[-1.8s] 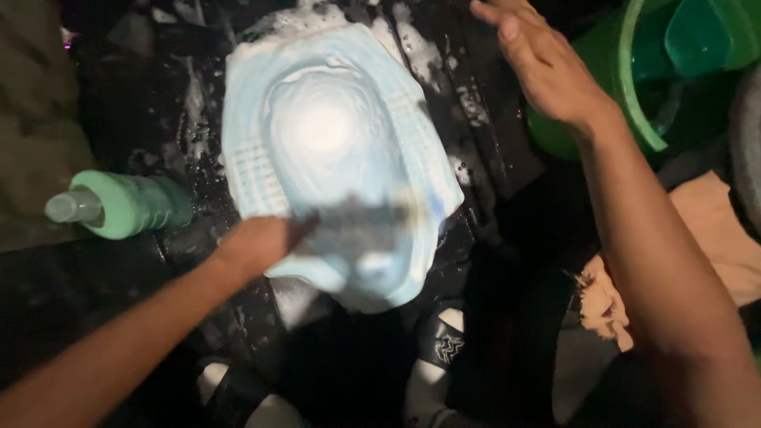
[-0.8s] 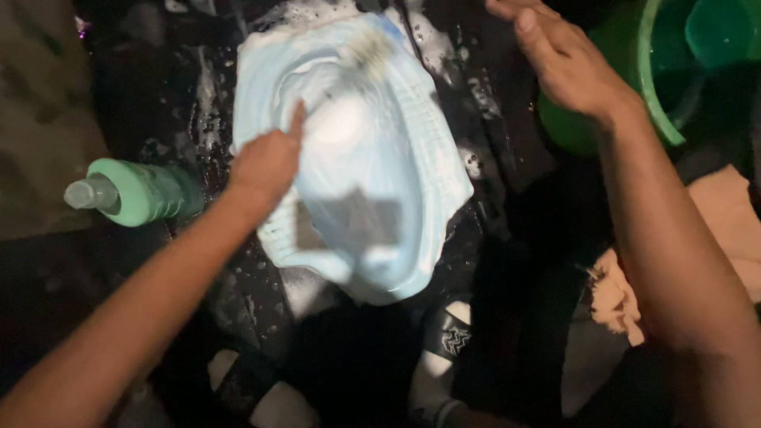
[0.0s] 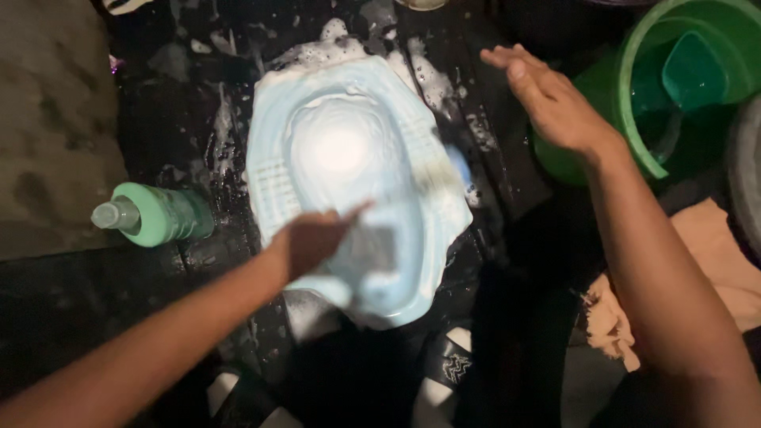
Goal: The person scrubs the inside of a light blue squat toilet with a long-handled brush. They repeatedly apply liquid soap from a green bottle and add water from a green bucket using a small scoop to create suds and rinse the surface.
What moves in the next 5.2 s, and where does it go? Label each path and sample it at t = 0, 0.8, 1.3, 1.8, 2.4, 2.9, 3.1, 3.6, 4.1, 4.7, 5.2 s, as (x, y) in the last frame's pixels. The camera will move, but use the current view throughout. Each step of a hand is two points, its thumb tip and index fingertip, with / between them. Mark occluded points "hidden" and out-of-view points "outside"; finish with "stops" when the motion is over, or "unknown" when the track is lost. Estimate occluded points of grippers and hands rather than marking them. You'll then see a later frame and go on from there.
long-handled toilet brush with white and blue bristles: (388, 199) (412, 252) (384, 191) (321, 175) (359, 198) (353, 198) (355, 205) (355, 215) (355, 214) (359, 245) (330, 167)
left hand: (334, 212)/(363, 182) (346, 238)/(384, 220) (319, 221)/(355, 189) (315, 230)/(307, 219) (335, 245)/(341, 228) (335, 243)/(338, 237) (315, 261)/(331, 220) (310, 264)/(325, 231) (321, 261)/(333, 230) (336, 283)/(337, 241) (341, 199)/(330, 171)

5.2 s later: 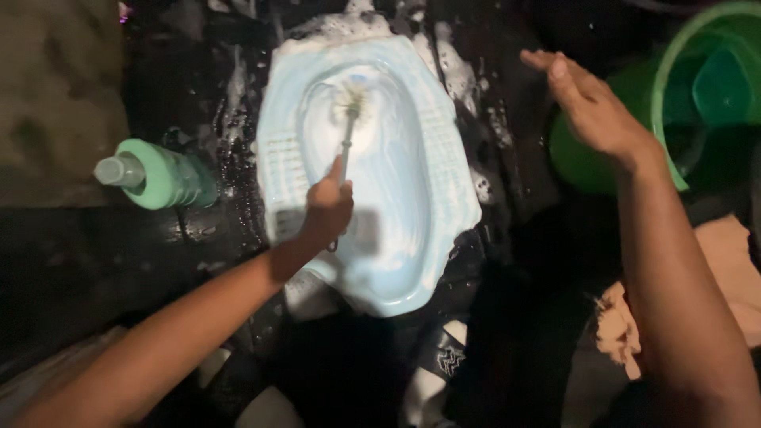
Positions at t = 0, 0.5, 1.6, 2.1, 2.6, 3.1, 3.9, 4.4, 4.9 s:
long-handled toilet brush with white and blue bristles: (345, 155) (335, 157) (370, 149) (360, 123) (367, 144) (372, 135) (392, 128) (370, 119) (383, 165)
left hand: (352, 188)/(344, 158) (341, 190)/(334, 158) (166, 14)/(158, 24) (165, 122)/(133, 117) (167, 121)/(134, 105) (161, 121)/(128, 108) (157, 126)/(124, 114) (166, 131)/(132, 123) (168, 132)/(134, 119)
right hand: (554, 71)/(529, 58) (555, 69)/(533, 57) (385, 174)/(396, 179) (395, 147)/(392, 127) (390, 150)/(371, 137) (398, 154)/(374, 138) (422, 145)/(395, 138) (408, 151)/(410, 154) (401, 158)/(409, 162)

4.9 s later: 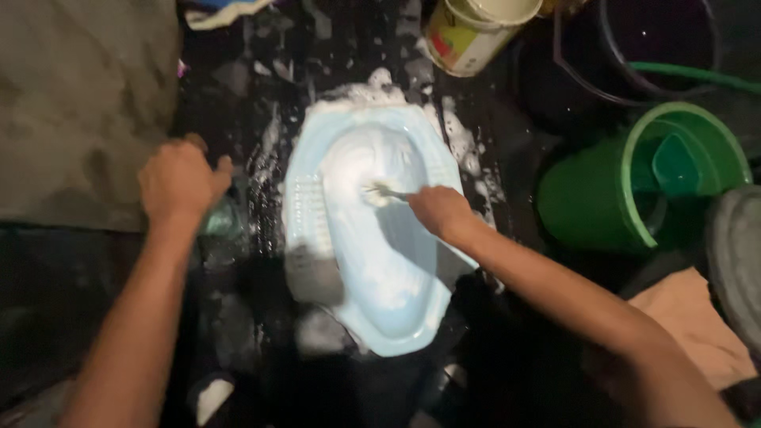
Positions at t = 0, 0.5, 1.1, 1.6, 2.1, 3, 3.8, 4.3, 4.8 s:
long-handled toilet brush with white and blue bristles: (407, 197) (407, 151) (425, 189) (397, 181) (360, 168) (380, 219) (374, 196) (369, 187) (414, 276)
right hand: (424, 191)/(430, 196) (437, 170)/(431, 171) (452, 188)/(456, 191) (436, 191)/(403, 177) (410, 189)/(387, 164) (412, 202)/(402, 191) (407, 201)/(399, 189) (398, 190)/(420, 202) (436, 264)/(441, 246)

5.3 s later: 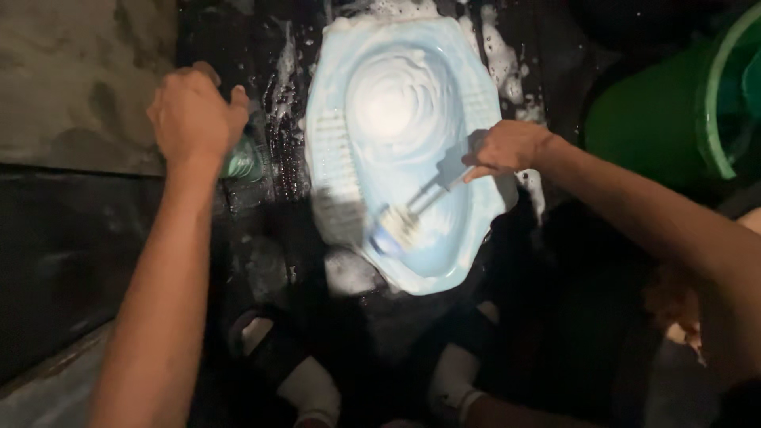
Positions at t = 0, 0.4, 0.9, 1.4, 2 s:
long-handled toilet brush with white and blue bristles: (434, 195) (427, 206) (397, 149) (392, 109) (418, 78)
right hand: (467, 184)/(467, 167) (456, 194)/(454, 169) (424, 149)/(442, 137) (419, 122)/(438, 120) (435, 103)/(447, 125)

